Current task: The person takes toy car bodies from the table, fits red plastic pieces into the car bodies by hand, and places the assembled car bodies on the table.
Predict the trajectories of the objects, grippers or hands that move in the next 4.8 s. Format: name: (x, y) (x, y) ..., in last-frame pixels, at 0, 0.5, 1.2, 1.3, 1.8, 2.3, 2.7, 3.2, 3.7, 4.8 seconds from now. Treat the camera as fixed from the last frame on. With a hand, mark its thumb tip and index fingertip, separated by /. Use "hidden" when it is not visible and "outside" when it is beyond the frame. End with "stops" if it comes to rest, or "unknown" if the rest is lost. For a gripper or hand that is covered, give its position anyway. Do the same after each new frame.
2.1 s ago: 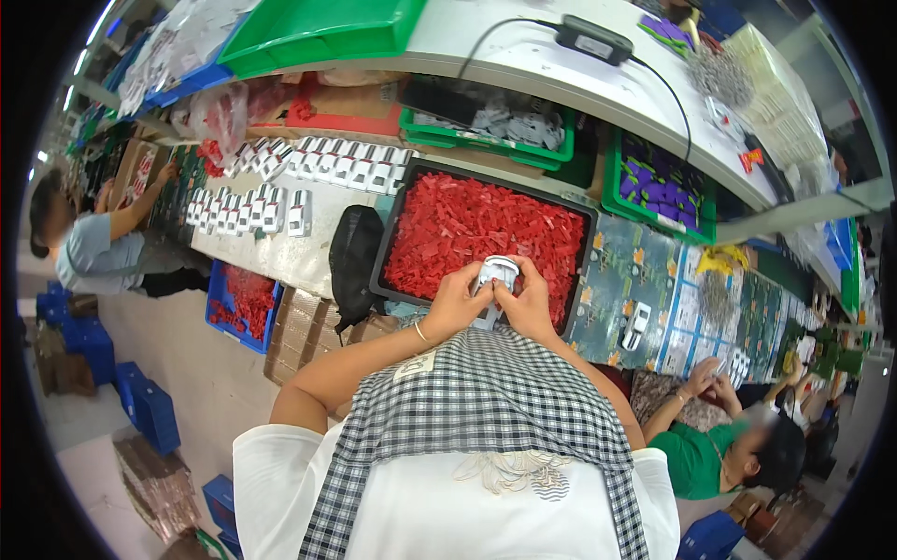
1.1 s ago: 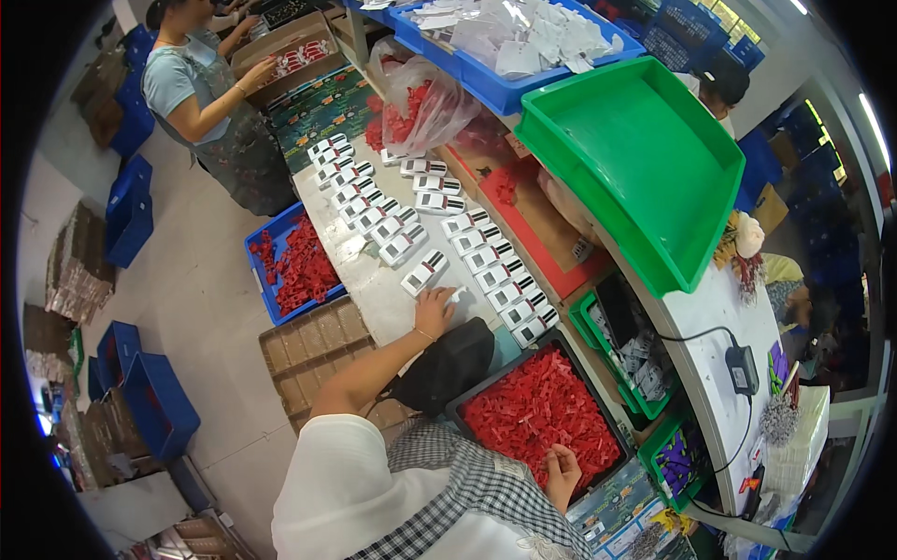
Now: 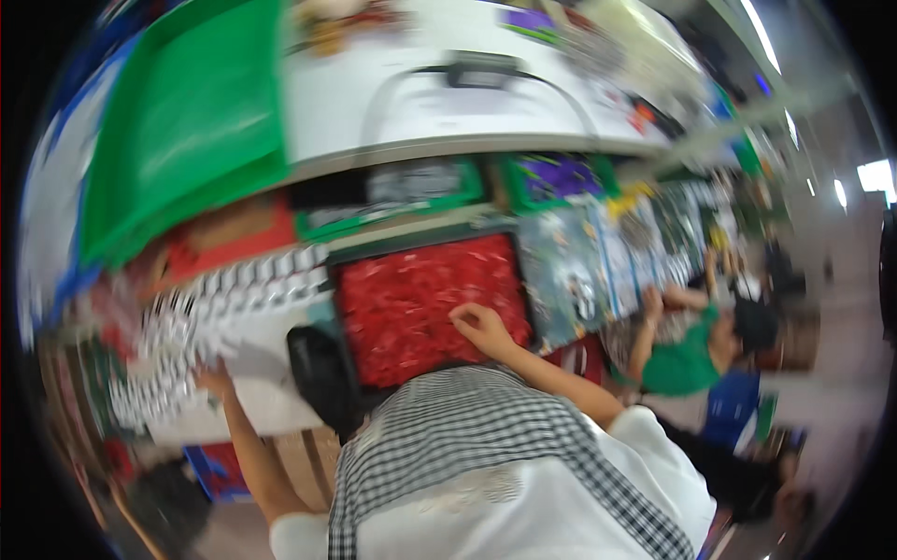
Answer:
white toy car body: (583, 298) (581, 301) (461, 346) (436, 350) (469, 337) (467, 339) (459, 338) (459, 335) (466, 341) (473, 349)
left hand: (224, 351)/(206, 346) (347, 347)/(342, 331) (462, 346)/(460, 334) (435, 343)/(434, 338) (449, 318)/(464, 318) (443, 321)/(459, 321) (438, 323)/(453, 321) (434, 318)/(452, 321) (441, 325)/(457, 324) (461, 334)/(466, 331)
right hand: (462, 321)/(459, 315) (567, 311)/(588, 309) (488, 313)/(485, 302) (485, 295)/(485, 284) (484, 326)/(490, 315) (476, 350)/(469, 338) (465, 350)/(463, 341) (466, 354)/(457, 344) (474, 347)/(469, 343) (476, 340)/(484, 324)

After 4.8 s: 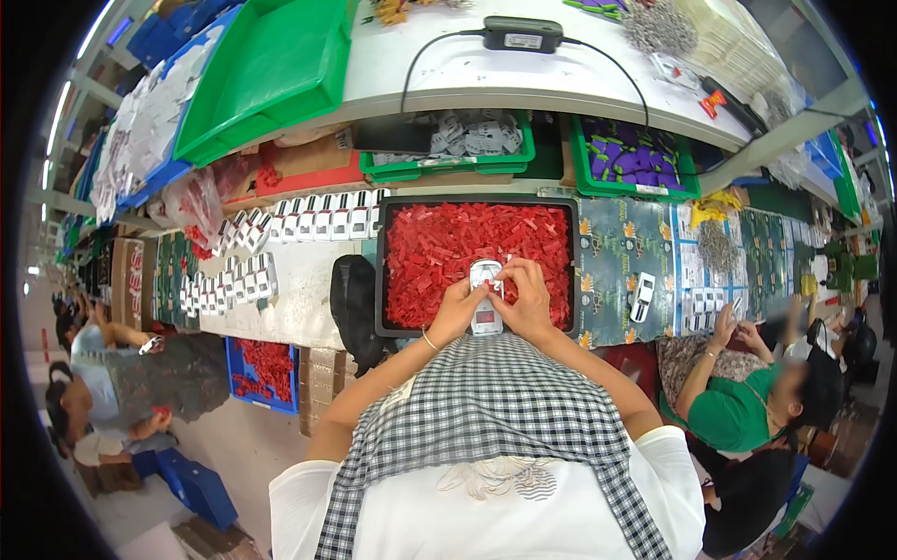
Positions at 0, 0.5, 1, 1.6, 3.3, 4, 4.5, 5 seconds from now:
white toy car body: (486, 297) (475, 291) (464, 295) (317, 274) (275, 276) stops
white toy car body: (642, 297) (642, 297) (642, 297) (642, 297) (642, 297) (578, 263) (427, 307) (432, 306)
left hand: (484, 284)/(491, 284) (487, 288)/(492, 286) (485, 281)/(486, 280) (341, 262)/(334, 260) (378, 286)/(355, 274) (459, 271)/(467, 264) (409, 290)/(430, 288) (417, 291)/(435, 292)
right hand: (494, 292)/(503, 274) (492, 283)/(495, 261) (482, 274)/(483, 257) (489, 268)/(487, 249) (586, 258)/(602, 250) (578, 278)/(584, 274) (460, 250)/(454, 238) (477, 261)/(480, 252)

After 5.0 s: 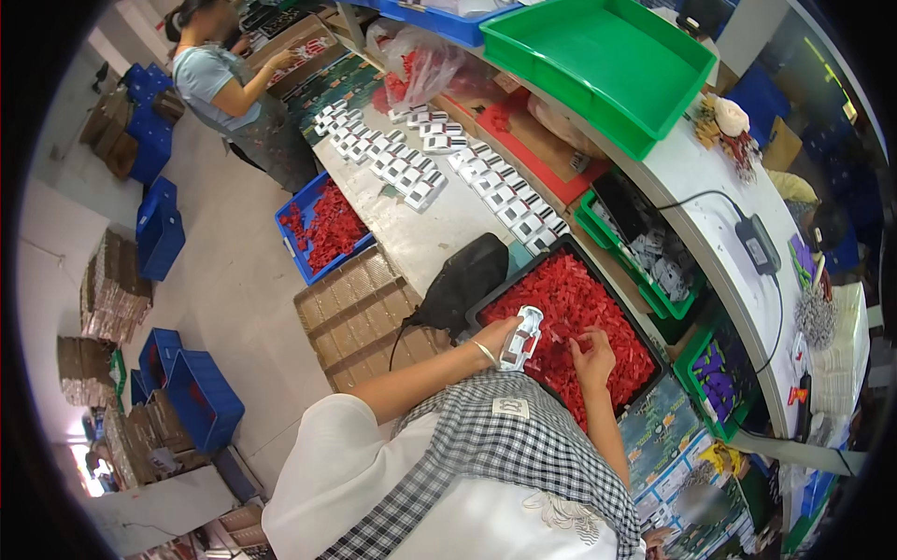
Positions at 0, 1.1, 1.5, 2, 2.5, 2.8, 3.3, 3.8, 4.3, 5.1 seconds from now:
white toy car body: (520, 339) (561, 354) (564, 361) (568, 361) (564, 359) (558, 354) (557, 344) (541, 328) (447, 204) (442, 195)
left hand: (523, 319)/(531, 332) (544, 329)/(557, 339) (547, 331)/(562, 340) (556, 351)/(562, 344) (556, 355)/(562, 342) (551, 353)/(556, 341) (552, 347)/(554, 339) (541, 334)/(544, 326) (457, 221)/(451, 196) (446, 215)/(448, 202)
right hand: (576, 341)/(585, 338) (543, 369)/(553, 349) (554, 365)/(558, 359) (564, 362)/(587, 339) (562, 354)/(574, 335) (559, 351)/(571, 331) (556, 345)/(569, 327) (544, 334)/(557, 314) (570, 341)/(580, 328) (582, 360)/(586, 352)

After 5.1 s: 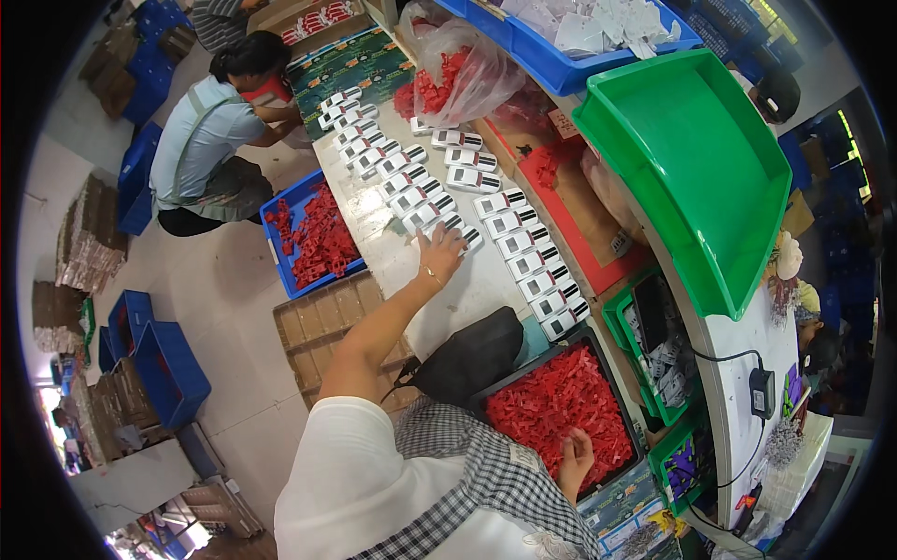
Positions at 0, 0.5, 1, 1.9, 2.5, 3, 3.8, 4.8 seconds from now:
white toy car body: hidden hidden hidden (604, 495) (538, 443) (558, 448) (555, 456) (547, 454)
left hand: (459, 259)/(464, 246) (495, 293)/(505, 282) (536, 416)/(546, 414) (581, 499)/(608, 501) (524, 427)/(522, 415) (558, 431)/(555, 428) (555, 437)/(558, 437) (546, 438)/(550, 441)
right hand: (569, 441)/(575, 433) (578, 483)/(593, 490) (569, 493)/(586, 491) (573, 496)/(581, 488) (551, 429)/(555, 426) (562, 455)/(568, 452) (547, 460)/(550, 454) (549, 462)/(554, 456)

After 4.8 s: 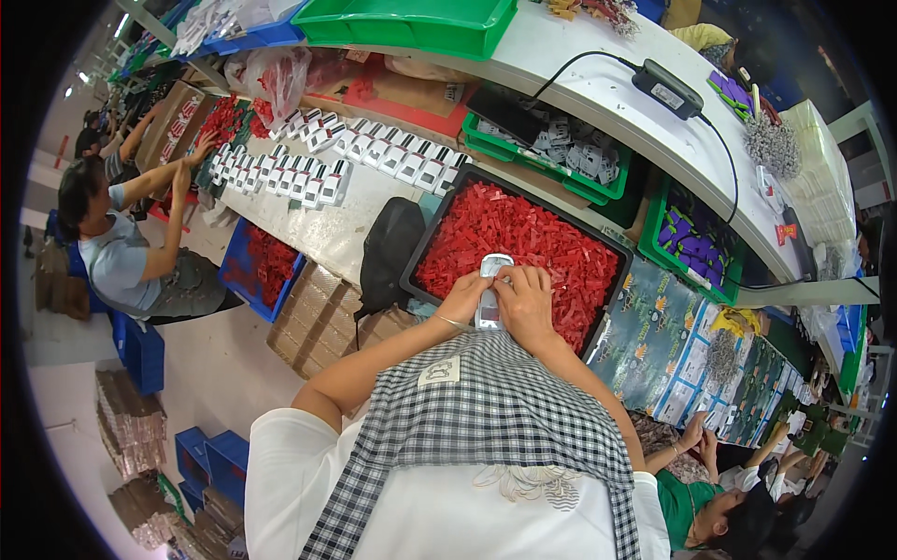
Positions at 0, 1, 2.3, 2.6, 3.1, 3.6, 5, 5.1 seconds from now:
white toy car body: (492, 288) (497, 294) (368, 193) (346, 201) (338, 178) (343, 184) stops
white toy car body: hidden hidden (632, 360) (636, 362) (640, 365) (653, 337) (505, 283) (509, 287)
left hand: (488, 278)/(500, 281) (496, 290)/(499, 283) (372, 208)/(366, 192) (359, 205)/(357, 190) (341, 158)/(339, 147) (345, 156)/(362, 121) (489, 264)/(501, 268) (494, 267)/(504, 272)
right hand: (500, 296)/(497, 285) (501, 285)/(507, 265) (585, 319)/(589, 314) (598, 345)/(601, 343) (610, 390)/(628, 388) (628, 348)/(625, 347) (501, 289)/(502, 279) (499, 292)/(501, 281)

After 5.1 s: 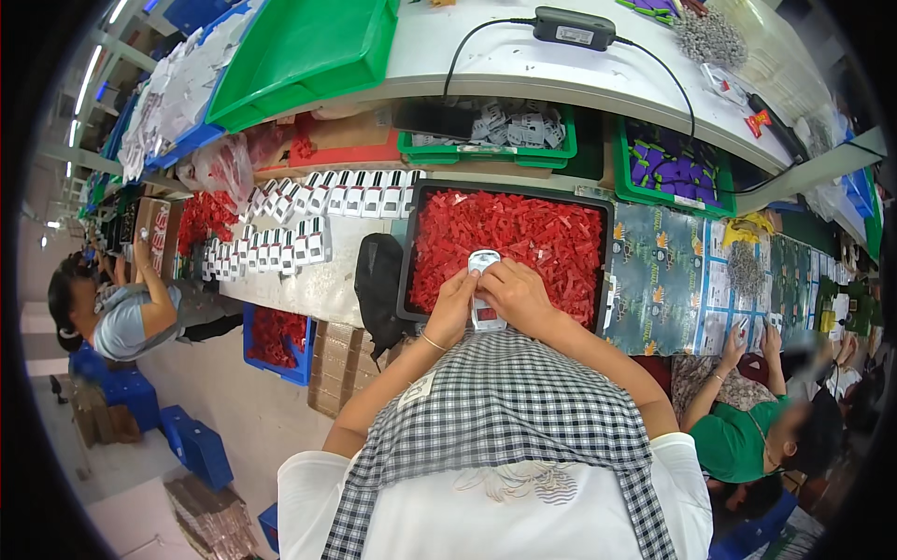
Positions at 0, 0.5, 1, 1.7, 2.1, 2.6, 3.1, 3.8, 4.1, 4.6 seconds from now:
white toy car body: (485, 290) (485, 290) (489, 299) (490, 306) (479, 301) (337, 230) (338, 235) (320, 249) stops
white toy car body: (608, 302) (608, 302) (608, 302) (608, 302) (608, 302) hidden hidden hidden hidden (633, 279)
left hand: (474, 271)/(487, 272) (477, 277)/(489, 271) (488, 285)/(495, 277) (490, 295)/(493, 286) (480, 292)/(481, 288) (350, 233)/(336, 221) (352, 243)/(354, 234) (352, 251)/(351, 244) (426, 271)/(429, 263) (496, 286)/(500, 271)
right hand: (486, 293)/(483, 283) (492, 297)/(492, 290) (499, 291)/(504, 266) (497, 296)/(495, 275) (486, 292)/(485, 273) (504, 276)/(502, 259) (488, 268)/(487, 263) (642, 293)/(654, 289) (618, 297)/(625, 293) (622, 286)/(640, 277)

